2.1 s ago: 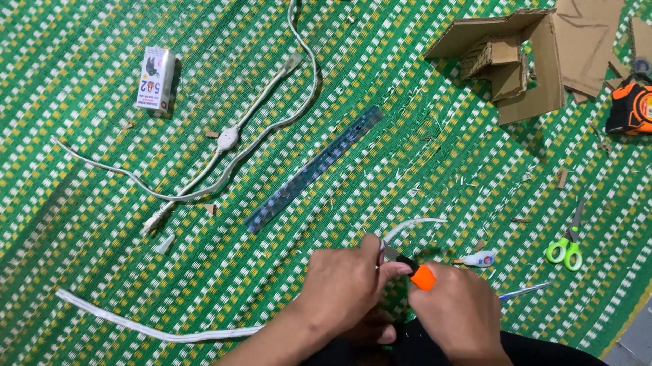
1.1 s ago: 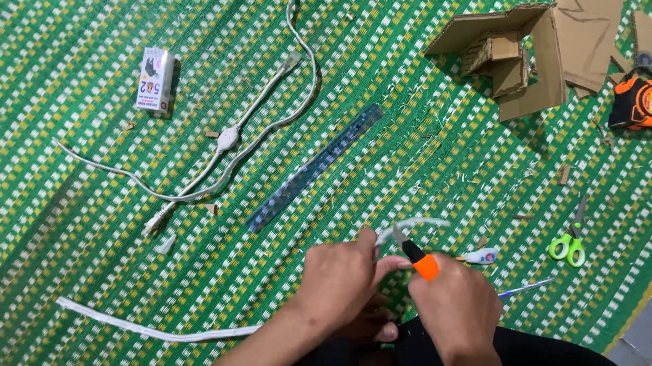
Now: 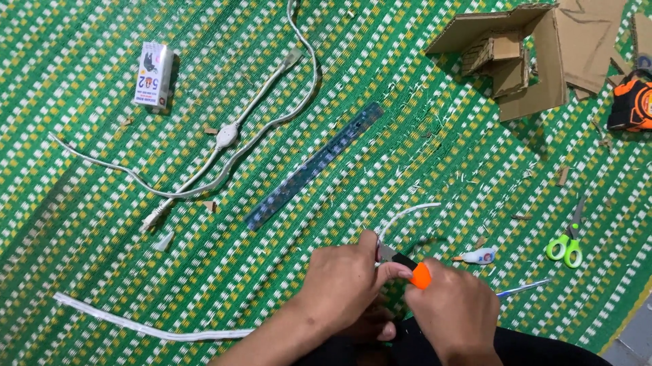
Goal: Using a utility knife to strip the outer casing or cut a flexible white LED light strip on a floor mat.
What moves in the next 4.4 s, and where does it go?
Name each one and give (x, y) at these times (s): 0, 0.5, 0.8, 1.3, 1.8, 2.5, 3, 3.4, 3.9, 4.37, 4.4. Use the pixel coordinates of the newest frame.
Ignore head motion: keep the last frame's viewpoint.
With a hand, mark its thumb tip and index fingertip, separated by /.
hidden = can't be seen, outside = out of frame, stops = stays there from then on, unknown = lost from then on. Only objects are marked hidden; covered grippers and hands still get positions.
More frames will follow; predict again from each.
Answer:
right hand: (428, 286)/(434, 296) (421, 285)/(428, 291) (425, 283)/(431, 290) (425, 291)/(433, 293) (429, 288)/(433, 300) (424, 285)/(431, 296) (421, 291)/(425, 306) stops

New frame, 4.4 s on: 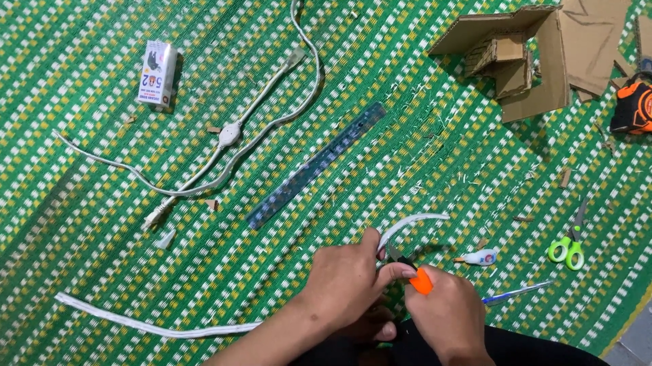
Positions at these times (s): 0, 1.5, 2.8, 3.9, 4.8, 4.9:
orange and black utility knife: (421, 282) (441, 255) (433, 252) (434, 260) (427, 270) (427, 265)
flat white LED strip: (240, 328) (237, 333) (234, 329) (231, 319) (229, 327) (227, 327)
left hand: (408, 271)/(372, 253) (395, 252)/(390, 244) (374, 230)/(369, 234) (379, 238)/(380, 232) (384, 288)/(403, 278) (389, 280)/(400, 271)
right hand: (420, 292)/(424, 308) (453, 215)/(426, 220) (432, 214)/(408, 227) (442, 217)/(417, 235) (417, 245)/(404, 259) (421, 235)/(405, 247)

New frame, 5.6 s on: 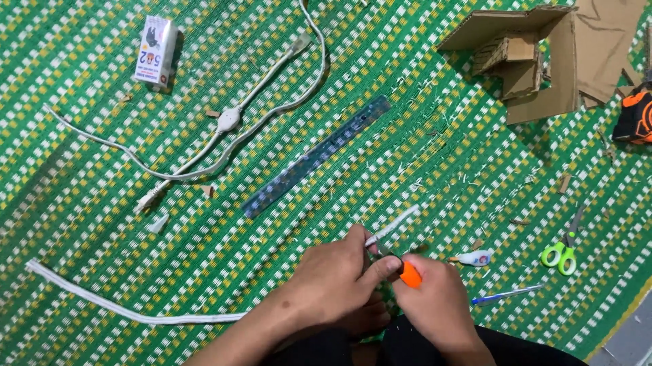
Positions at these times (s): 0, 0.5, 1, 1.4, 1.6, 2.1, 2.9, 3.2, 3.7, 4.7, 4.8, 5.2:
orange and black utility knife: (409, 273) (404, 269) (401, 272) (400, 271) (401, 270) (404, 262) (405, 275) (403, 272) (397, 270) (399, 261) (400, 260) (406, 265)
left hand: (390, 262)/(360, 257) (388, 256)/(356, 251) (392, 262)/(357, 256) (393, 262)/(355, 256) (392, 264)/(353, 253) (397, 249)/(350, 245) (394, 261)/(360, 254) (390, 259)/(360, 253) (391, 265)/(355, 249) (392, 251)/(349, 247) (394, 249)/(350, 239) (393, 247)/(353, 243)
right hand: (399, 281)/(400, 287) (403, 279)/(408, 289) (409, 283)/(412, 283) (408, 283)/(413, 287) (409, 282)/(413, 285) (407, 272)/(404, 289) (397, 279)/(391, 289) (404, 280)/(408, 293) (407, 282)/(409, 288) (405, 274)/(411, 280) (406, 271)/(408, 278) (406, 275)/(411, 285)

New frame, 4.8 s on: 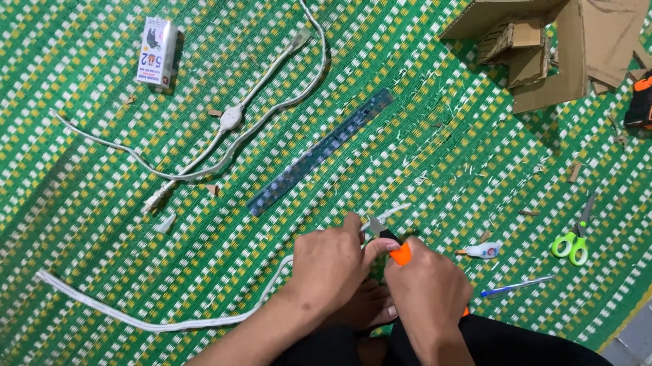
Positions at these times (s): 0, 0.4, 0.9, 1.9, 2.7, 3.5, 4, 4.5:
orange and black utility knife: (400, 253) (406, 259) (425, 256) (411, 263) (408, 261) (408, 261) (409, 259) (430, 250)
left hand: (393, 243)/(349, 234) (392, 241)/(352, 238) (376, 233)/(374, 238) (387, 254)/(387, 237) (389, 251)/(380, 232) (389, 250)/(370, 229) (390, 245)/(364, 233) (381, 229)/(388, 228)
right hand: (406, 265)/(409, 271) (407, 269)/(412, 278) (411, 257)/(416, 277) (411, 267)/(419, 272) (415, 270)/(421, 279) (415, 272)/(420, 277) (421, 272)/(425, 271) (419, 248)/(422, 269)

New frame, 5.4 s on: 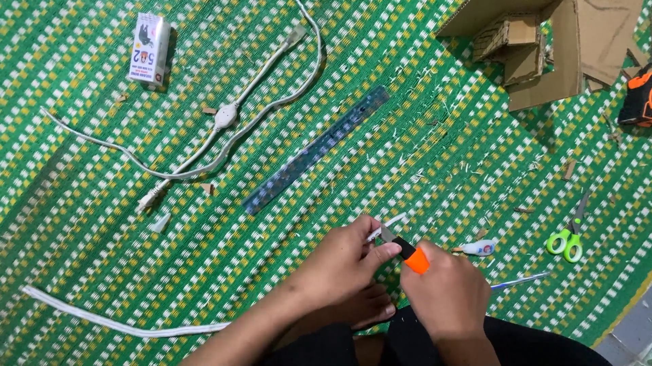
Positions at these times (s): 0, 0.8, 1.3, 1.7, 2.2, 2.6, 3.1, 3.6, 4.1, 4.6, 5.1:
flat white LED strip: (205, 328) (206, 331) (206, 329) (201, 331) (203, 329) (206, 325) (205, 320) (206, 311) (208, 299) (199, 311) (194, 314)
left hand: (393, 251)/(383, 243) (397, 251)/(366, 246) (396, 249)/(364, 248) (391, 247)/(359, 252) (395, 249)/(361, 247) (397, 251)/(366, 252) (394, 242)/(357, 245) (397, 239)/(353, 252) (401, 236)/(356, 241) (383, 221)/(363, 227) (387, 224)/(383, 228)
right hand: (418, 270)/(425, 276) (420, 269)/(425, 280) (414, 273)/(418, 268) (412, 271)/(417, 275) (413, 268)/(419, 277) (414, 264)/(420, 279) (417, 266)/(420, 273) (423, 270)/(423, 271) (416, 267)/(415, 277) (401, 253)/(426, 286) (397, 237)/(417, 280)

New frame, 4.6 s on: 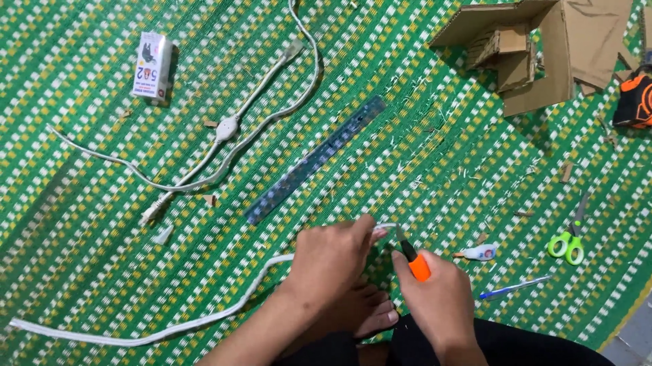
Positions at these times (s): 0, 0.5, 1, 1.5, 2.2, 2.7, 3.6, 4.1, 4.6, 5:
orange and black utility knife: (419, 267) (415, 261) (410, 260) (412, 265) (418, 248) (417, 254) (414, 256) (417, 249) (422, 258) (420, 254)
flat white LED strip: (197, 323) (192, 327) (195, 330) (207, 335) (209, 341) stops
left hand: (378, 229)/(358, 235) (381, 231)/(378, 235) (378, 228)/(367, 239) (396, 254)/(371, 255) (398, 254)/(370, 259) (395, 263)/(376, 260) (393, 258)/(364, 254) (394, 251)/(365, 256) (405, 264)/(371, 259) (401, 260)/(367, 255)
right hand: (398, 260)/(423, 292) (393, 244)/(414, 286) (389, 244)/(410, 284) (396, 254)/(413, 286) (393, 234)/(420, 270) (389, 246)/(421, 281) (384, 245)/(426, 283) (389, 235)/(425, 277) (394, 249)/(426, 288) (392, 247)/(426, 279)

